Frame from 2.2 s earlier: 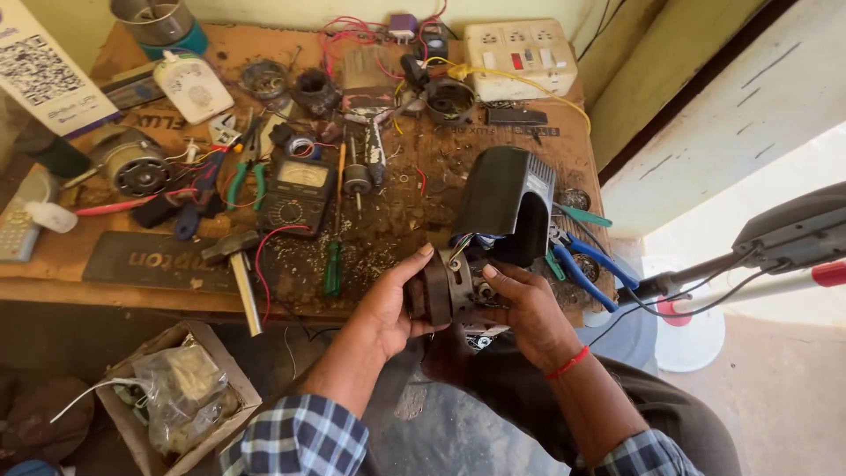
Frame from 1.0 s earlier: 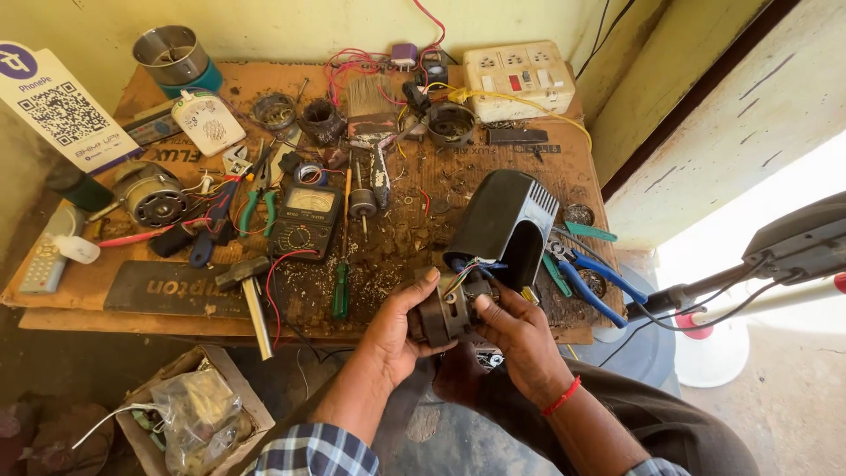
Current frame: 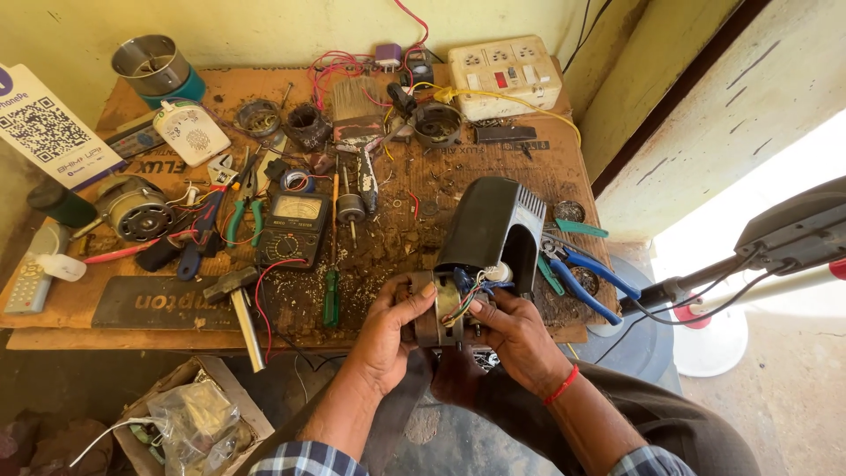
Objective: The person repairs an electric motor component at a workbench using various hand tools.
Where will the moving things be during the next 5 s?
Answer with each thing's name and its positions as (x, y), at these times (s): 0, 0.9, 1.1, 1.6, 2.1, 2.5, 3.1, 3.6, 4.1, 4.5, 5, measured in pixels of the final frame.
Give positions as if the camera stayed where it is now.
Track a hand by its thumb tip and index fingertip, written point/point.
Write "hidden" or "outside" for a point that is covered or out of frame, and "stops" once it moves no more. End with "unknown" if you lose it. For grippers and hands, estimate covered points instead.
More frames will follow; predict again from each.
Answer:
left hand: (426, 289)/(424, 278) (434, 297)/(419, 272) (423, 293)/(419, 276) (398, 279)/(409, 273) (407, 286)/(426, 286) (413, 290)/(433, 288) (422, 303)/(439, 293) (424, 302)/(429, 287) stops
right hand: (476, 300)/(459, 292) (474, 297)/(459, 289) (467, 308)/(456, 299) (490, 322)/(488, 310) (470, 311)/(476, 287) (474, 301)/(466, 278) (486, 287)/(474, 275) (484, 291)/(477, 274) (480, 295)/(469, 280) (481, 297)/(472, 281) (490, 289)/(472, 279)

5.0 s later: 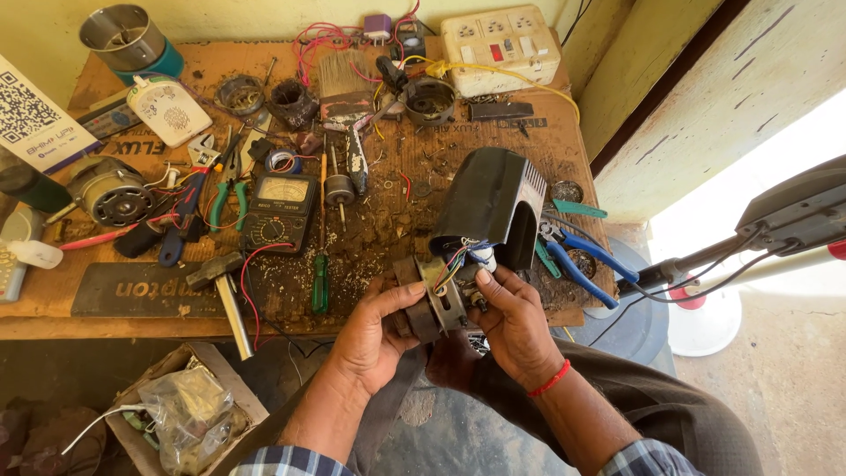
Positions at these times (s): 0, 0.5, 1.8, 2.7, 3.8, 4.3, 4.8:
left hand: (414, 288)/(420, 272) (411, 283)/(430, 277) (427, 292)/(423, 280) (410, 276)/(422, 283) (401, 276)/(418, 281) (394, 273)/(412, 279) (399, 269)/(417, 278)
right hand: (485, 272)/(466, 262) (474, 278)/(464, 264) (477, 274)/(464, 271) (475, 282)/(455, 294) (473, 283)/(457, 275) (444, 323)/(465, 287) (441, 321)/(448, 275)

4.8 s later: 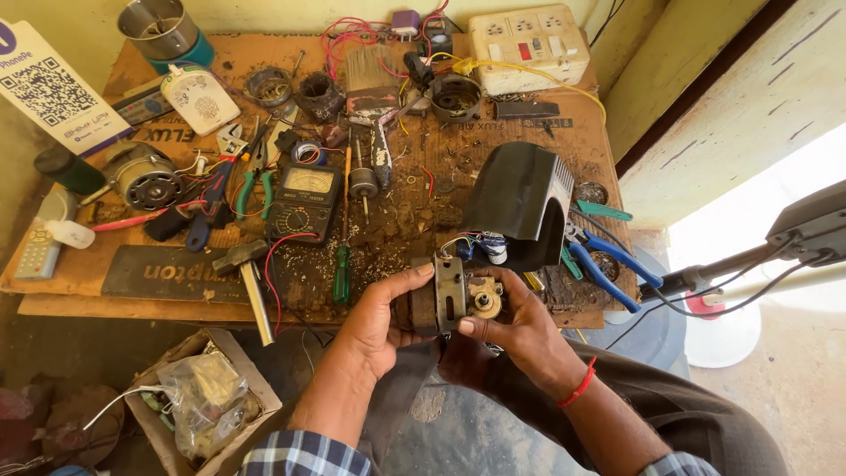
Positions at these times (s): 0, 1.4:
right hand: (463, 322)/(470, 276) (474, 337)/(472, 268)

